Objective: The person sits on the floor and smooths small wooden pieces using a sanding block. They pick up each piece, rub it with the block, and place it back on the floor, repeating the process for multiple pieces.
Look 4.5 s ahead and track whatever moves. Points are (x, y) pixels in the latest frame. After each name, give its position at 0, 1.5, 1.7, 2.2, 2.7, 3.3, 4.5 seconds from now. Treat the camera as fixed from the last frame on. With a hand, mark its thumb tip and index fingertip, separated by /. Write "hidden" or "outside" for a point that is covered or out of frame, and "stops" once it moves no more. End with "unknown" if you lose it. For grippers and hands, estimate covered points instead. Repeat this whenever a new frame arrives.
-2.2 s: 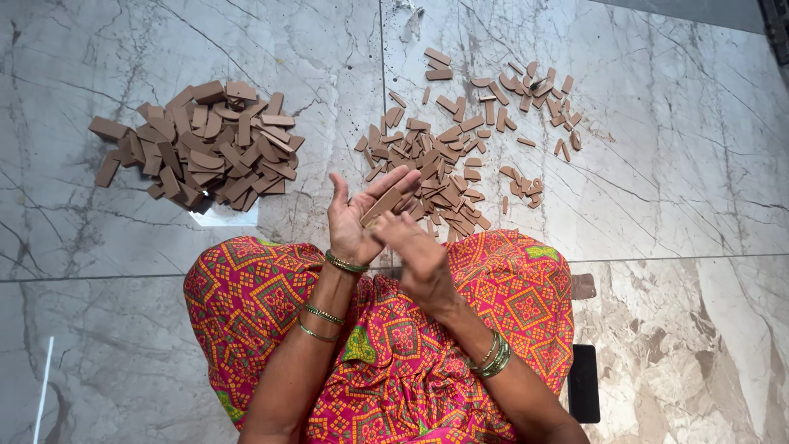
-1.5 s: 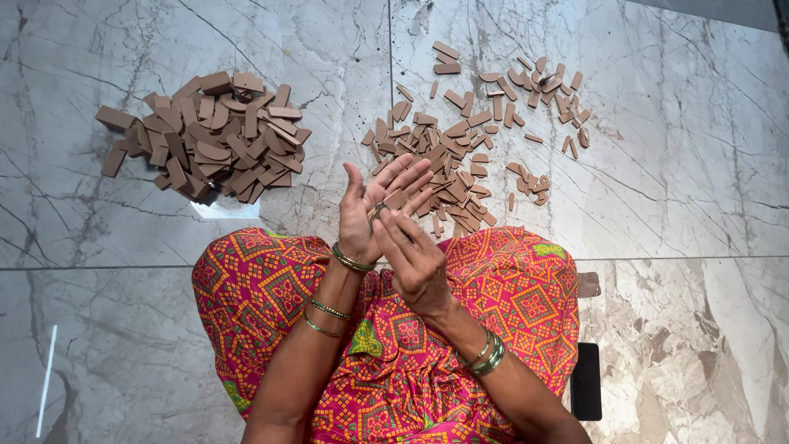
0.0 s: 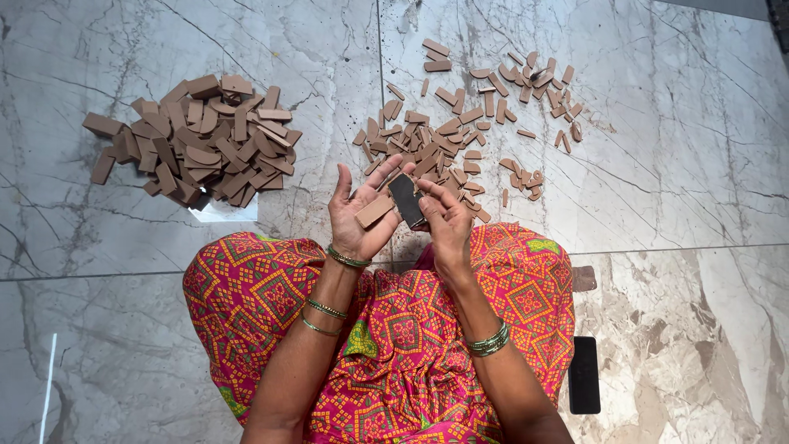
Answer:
dark sanding block: (407, 200) (386, 201) (374, 203) (376, 201) (372, 197) (421, 192) (374, 199)
flat brown wooden piece: (375, 211) (403, 197) (397, 194) (393, 189) (395, 189) (384, 196) (392, 193)
left hand: (336, 164)/(400, 157) (353, 164)/(406, 173) (334, 172)/(411, 175) (334, 175)/(407, 165) (333, 175)/(409, 163) (329, 176)/(399, 176) (334, 179)/(406, 170)
right hand: (419, 203)/(418, 184) (383, 221)/(385, 201) (399, 226)/(386, 202) (403, 218)/(390, 194) (395, 210)/(389, 188) (422, 209)/(411, 185) (396, 212)/(387, 193)

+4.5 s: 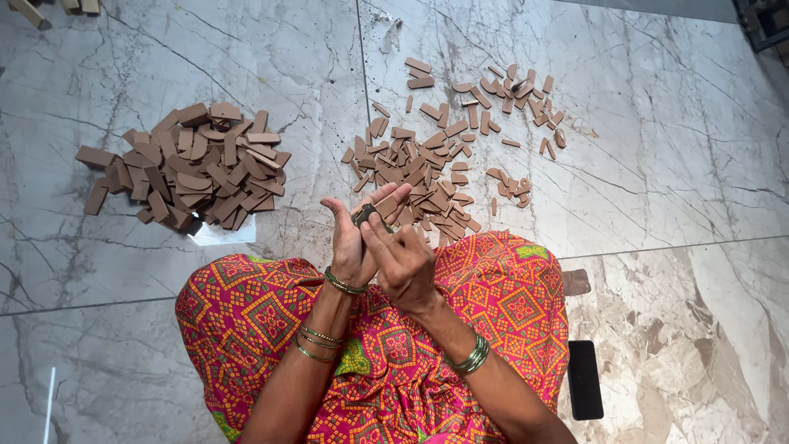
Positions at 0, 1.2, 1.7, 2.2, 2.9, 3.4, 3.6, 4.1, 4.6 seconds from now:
dark sanding block: (364, 216) (415, 270) (413, 266) (409, 264) (425, 246) (402, 218) (392, 205) (373, 219) (363, 229)
flat brown wooden piece: hidden hidden hidden hidden (364, 219) (392, 210) (382, 211) stops
left hand: (324, 197)/(394, 185) (423, 189)/(403, 191) (420, 186)/(417, 177) (424, 177)/(424, 174) (351, 199)/(367, 207) (352, 194)/(395, 188) (351, 195)/(394, 182) (346, 199)/(396, 181) (363, 204)/(394, 184)
right hand: (385, 227)/(376, 209) (424, 260)/(415, 255) (422, 257)/(409, 255) (417, 256)/(405, 255) (430, 244)/(428, 235) (400, 234)/(389, 210) (391, 226)/(380, 204) (390, 226)/(379, 205) (378, 240)/(368, 221)

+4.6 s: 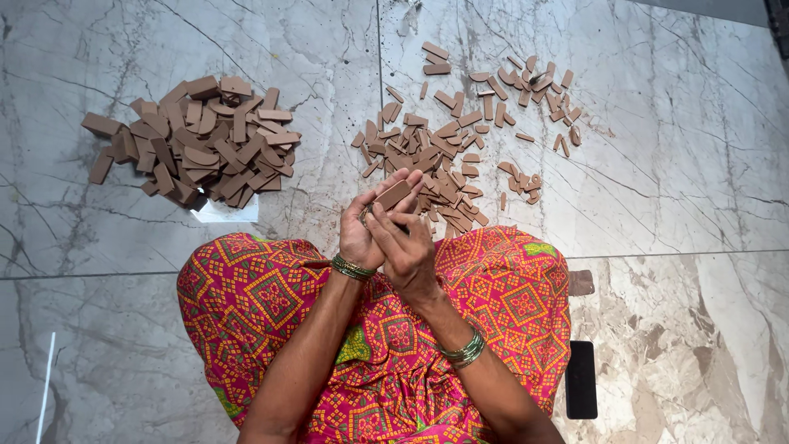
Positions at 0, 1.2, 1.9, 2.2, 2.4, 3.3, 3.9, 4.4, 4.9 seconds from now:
dark sanding block: (370, 215) (414, 185) (422, 191) (388, 201) (368, 213) (373, 210) (380, 201) (402, 207) (428, 219)
flat brown wooden piece: (393, 195) (394, 194) (382, 211) (383, 215) (387, 208) (365, 220) (369, 216) (391, 210) (411, 239)
left hand: (371, 189)/(403, 172) (360, 184)/(408, 174) (369, 189)/(401, 175) (354, 181)/(396, 163) (343, 184)/(391, 161) (340, 183)/(390, 158) (342, 183)/(390, 160) (370, 184)/(411, 179) (374, 190)/(401, 192)
right hand: (384, 227)/(375, 207) (415, 200)/(411, 181) (420, 210)/(416, 188) (395, 226)/(385, 202) (387, 227)/(379, 204) (377, 228)/(370, 210) (383, 229)/(377, 203) (407, 218)/(409, 197) (433, 216)/(433, 204)

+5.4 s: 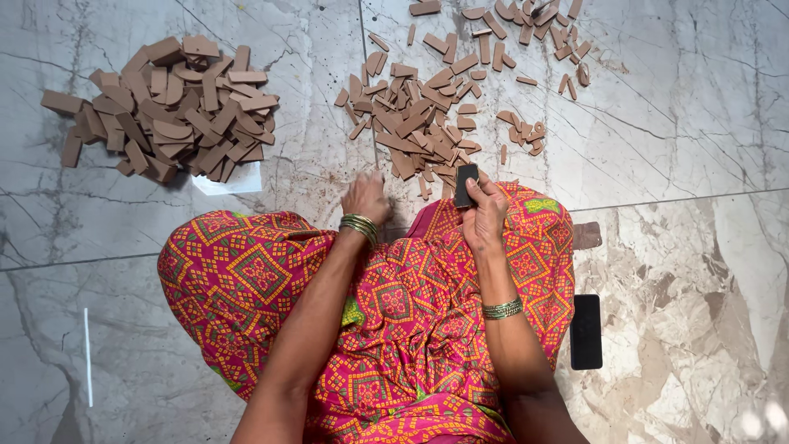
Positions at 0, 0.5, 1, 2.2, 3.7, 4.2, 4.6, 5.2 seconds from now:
dark sanding block: (466, 185) (452, 186) (414, 153) (416, 140) (388, 168) (399, 159) (434, 156) (379, 165)
flat brown wooden piece: (392, 191) (379, 180) (394, 157) (396, 158) (382, 168) (388, 164) (386, 157) (372, 169)
left hand: (380, 194)/(377, 180) (373, 185)/(367, 175) (382, 164)/(382, 156) (386, 168)/(386, 161) (389, 174)/(391, 167) (387, 172)/(388, 167) (385, 160)/(387, 148) (378, 168)/(378, 157)
right hand: (471, 178)/(470, 169) (459, 180)/(453, 174) (425, 173)/(420, 151) (425, 163)/(406, 135) (419, 176)/(398, 154) (417, 179)/(397, 155) (442, 172)/(437, 146) (406, 178)/(385, 155)

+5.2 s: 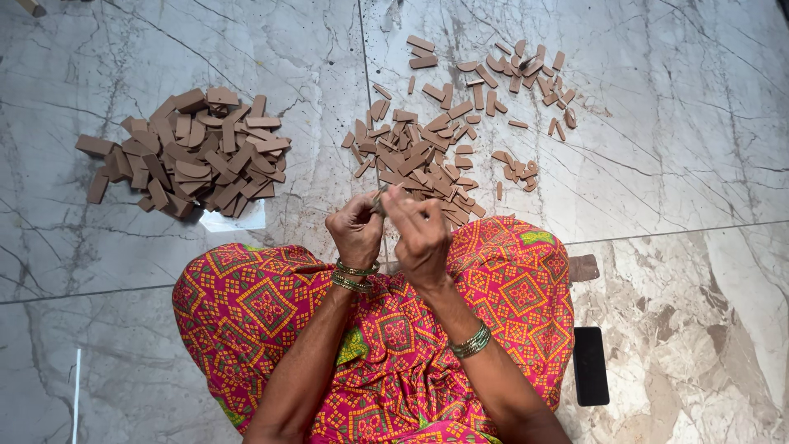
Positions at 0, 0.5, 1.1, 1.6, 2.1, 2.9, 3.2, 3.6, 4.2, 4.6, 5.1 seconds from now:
dark sanding block: (383, 201) (376, 209) (385, 202) (405, 189) (412, 191) (392, 190) (385, 192) (370, 210) (430, 192) (372, 206) (385, 184)
flat brown wooden piece: (376, 205) (394, 194) (393, 196) (393, 198) (386, 197) (379, 209) (376, 208) (392, 193) (378, 196) (385, 192) (380, 201)
left hand: (382, 204)/(382, 194) (383, 204)/(383, 196) (388, 204)/(391, 193) (385, 210)/(392, 194) (388, 198)/(390, 187) (386, 201)/(382, 196) (386, 202)/(382, 193) (382, 203)/(380, 196) (382, 196)/(378, 196) (332, 181)/(391, 168) (327, 181)/(399, 171)
right hand: (408, 213)/(389, 192) (403, 212)/(388, 196) (416, 207)/(396, 190) (424, 210)/(403, 187) (431, 209)/(418, 184) (408, 213)/(393, 190) (408, 210)/(391, 189) (404, 212)/(385, 190) (438, 193)/(438, 177) (395, 216)/(381, 195) (400, 204)/(388, 184)

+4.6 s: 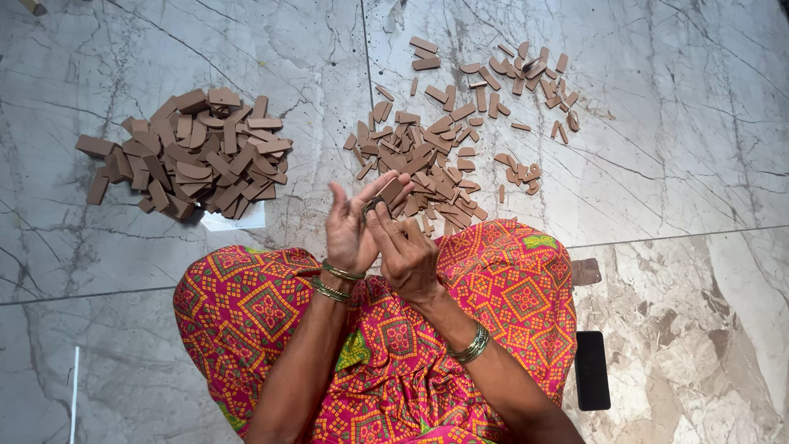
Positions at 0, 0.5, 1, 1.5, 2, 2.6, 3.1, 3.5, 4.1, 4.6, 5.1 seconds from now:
dark sanding block: (374, 208) (387, 186) (395, 177) (358, 229) (357, 232) (416, 248) (403, 254) (405, 246) (397, 194) (382, 195) (372, 209)
flat brown wooden piece: hidden hidden hidden hidden hidden hidden hidden (379, 177) (385, 205) (389, 193) (384, 195)
left hand: (334, 183)/(393, 170) (329, 183)/(401, 173) (345, 189)/(391, 179) (329, 186)/(399, 182) (318, 185)/(386, 178) (320, 126)/(315, 124) (403, 181)/(389, 175) (365, 175)/(369, 173) (351, 177)/(407, 166) stops
right hand: (397, 218)/(383, 197) (402, 206)/(389, 186) (406, 198)/(395, 181) (382, 236)/(366, 212) (388, 236)/(370, 216) (426, 249)/(421, 239) (416, 255)/(410, 247) (419, 247)/(414, 239) (403, 214)/(390, 196) (398, 213)/(381, 194) (400, 218)/(387, 201)

